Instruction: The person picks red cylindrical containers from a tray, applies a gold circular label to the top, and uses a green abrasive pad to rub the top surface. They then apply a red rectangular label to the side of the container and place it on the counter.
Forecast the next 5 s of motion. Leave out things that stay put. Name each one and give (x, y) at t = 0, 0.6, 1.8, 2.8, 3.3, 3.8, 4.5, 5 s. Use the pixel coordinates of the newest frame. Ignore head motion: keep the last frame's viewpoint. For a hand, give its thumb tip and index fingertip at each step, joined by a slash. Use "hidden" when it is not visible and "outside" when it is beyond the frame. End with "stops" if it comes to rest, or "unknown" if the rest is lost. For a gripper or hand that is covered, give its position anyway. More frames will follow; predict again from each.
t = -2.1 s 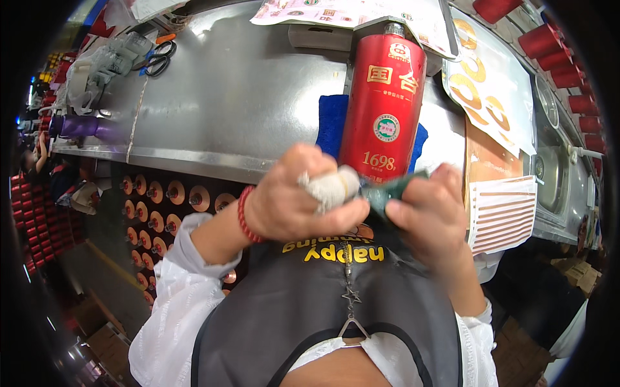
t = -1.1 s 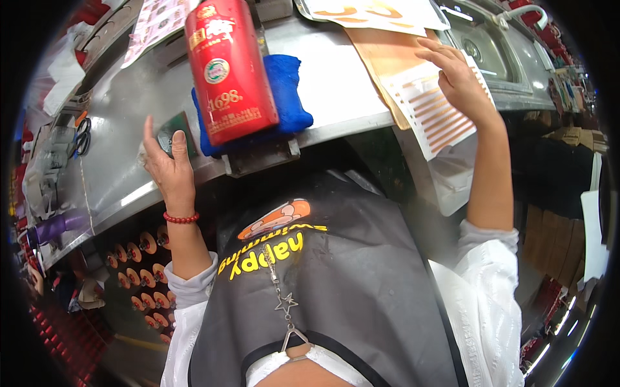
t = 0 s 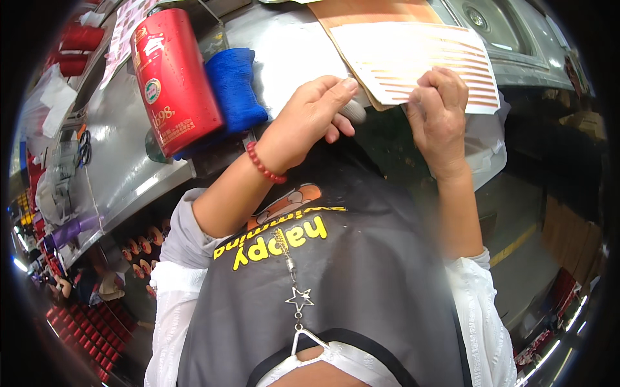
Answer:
green scraper pad: hidden (417, 122) (258, 102) (243, 114) (247, 111) stops
thin gold strip label: (441, 103) (433, 110) (216, 140) (185, 147) stops
left hand: (353, 82)/(360, 95) (382, 111)/(366, 123) (207, 140)/(161, 106) (185, 150)/(183, 153) (181, 149)/(185, 157) (183, 148)/(189, 156) (181, 147)/(184, 151) (181, 148)/(188, 156)
right hand: (413, 100)/(417, 95) (397, 126)/(394, 117) (246, 144)/(245, 132) (215, 131)/(230, 121) (221, 129)/(235, 119) stops

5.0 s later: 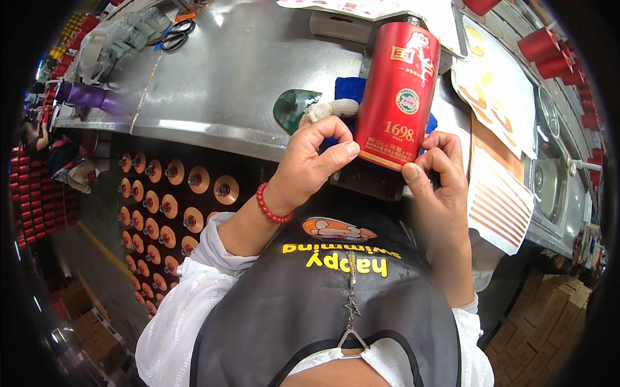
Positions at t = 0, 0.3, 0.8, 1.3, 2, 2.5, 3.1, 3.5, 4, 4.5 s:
thin gold strip label: (381, 161) (382, 161) (386, 159) (390, 156) (395, 164) (387, 162) (416, 174) (400, 168) (389, 162) (421, 174)
left hand: (354, 148)/(346, 156) (354, 147)/(349, 151) (356, 148)/(349, 154) (341, 160)/(350, 131) (357, 180)/(376, 168) (380, 161)/(395, 121) (392, 176)/(410, 174) (361, 178)/(376, 179) (380, 158)/(394, 127) (394, 175)/(414, 171)
right hand: (400, 168)/(417, 174) (401, 167)/(419, 172) (406, 166)/(424, 177) (412, 167)/(429, 176) (407, 167)/(420, 172) (410, 172)/(416, 175) (420, 178)/(428, 180) (428, 177)/(436, 180) stops

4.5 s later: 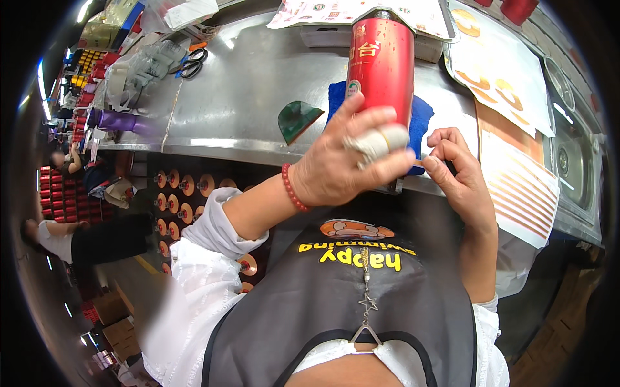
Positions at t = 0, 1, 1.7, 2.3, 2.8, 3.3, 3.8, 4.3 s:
red bottle with gold top and lettering: (380, 87) (386, 78) (392, 77) (382, 88) stops
thin gold strip label: (417, 163) hidden (408, 149) (381, 155) (381, 154) (373, 153) (376, 151) (384, 154)
left hand: (387, 166)/(402, 158) (382, 163)/(390, 146) (397, 159)/(389, 100) (382, 159)/(363, 94) (387, 162)/(365, 89) (378, 162)/(347, 89) (381, 155)/(344, 81) (366, 142)/(338, 83)
right hand: (423, 162)/(435, 169) (432, 147)/(435, 152) (424, 157)/(426, 149) (411, 163)/(424, 170) (409, 157)/(422, 163) (401, 153)/(417, 161) (403, 153)/(418, 162) (397, 164)/(412, 160)

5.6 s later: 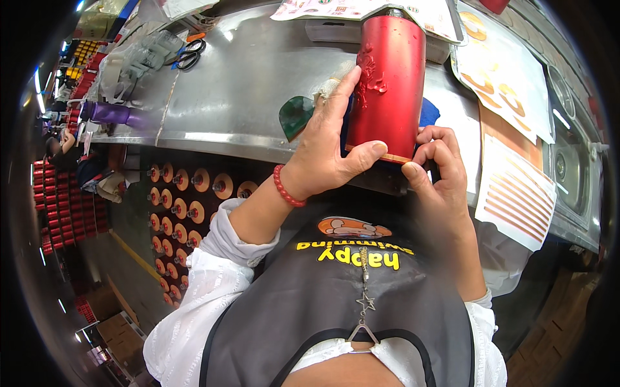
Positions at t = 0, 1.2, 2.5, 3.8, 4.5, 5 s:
red bottle with gold top and lettering: (387, 87) (386, 86) (387, 86) (412, 87) (380, 93) (153, 311)
green scraper pad: hidden hidden (411, 169) (462, 163) (443, 162) (313, 186)
thin gold strip label: (392, 158) (386, 158) (374, 153) (408, 142) (420, 162) hidden
left hand: (386, 153)/(352, 70) (378, 150)/(345, 86) (383, 159)/(377, 102) (381, 73)/(377, 59) (314, 2)/(334, 9) (88, 312)/(88, 296)
right hand: (402, 166)/(418, 164) (400, 166)/(416, 164) (415, 152)/(418, 144) (458, 162)/(464, 133) (410, 164)/(442, 109) (303, 176)/(265, 151)

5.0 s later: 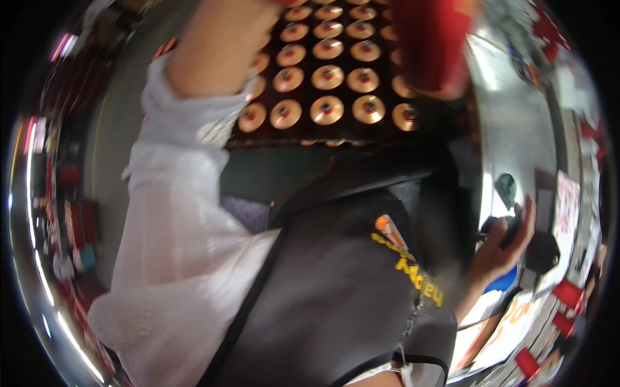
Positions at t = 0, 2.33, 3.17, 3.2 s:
red bottle with gold top and lettering: (431, 39) (555, 98) stops
red cylindrical bottle: hidden (575, 270) (562, 160) (563, 160)

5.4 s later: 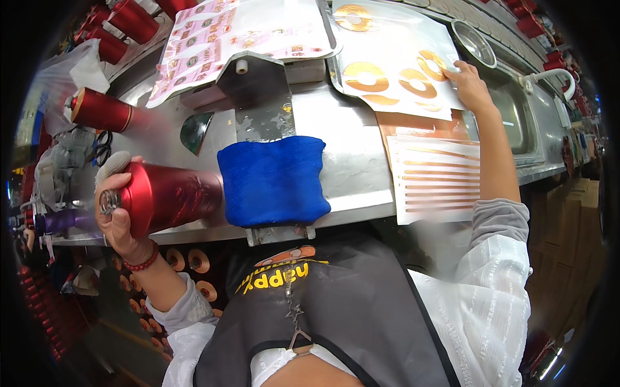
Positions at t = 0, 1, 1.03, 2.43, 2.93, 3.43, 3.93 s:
red cylindrical bottle: (167, 197) (151, 217) (152, 215) (136, 219) (148, 207) (147, 203) (145, 203)
gold ring-shaped label: (433, 65) (468, 72) (464, 71) (98, 156) (153, 158) (163, 161) (162, 163)
left hand: (116, 216)/(125, 174) (154, 242)/(124, 173) (159, 238)/(125, 173) (165, 227)/(104, 192) (139, 213)/(123, 185) (136, 215)/(125, 170) (135, 217)/(124, 168)
right hand: (457, 79)/(447, 72) (463, 71)/(473, 75) (466, 72)/(476, 76) (85, 206)/(99, 192) (135, 163)/(144, 164) (147, 148)/(153, 156) (143, 139)/(150, 151)

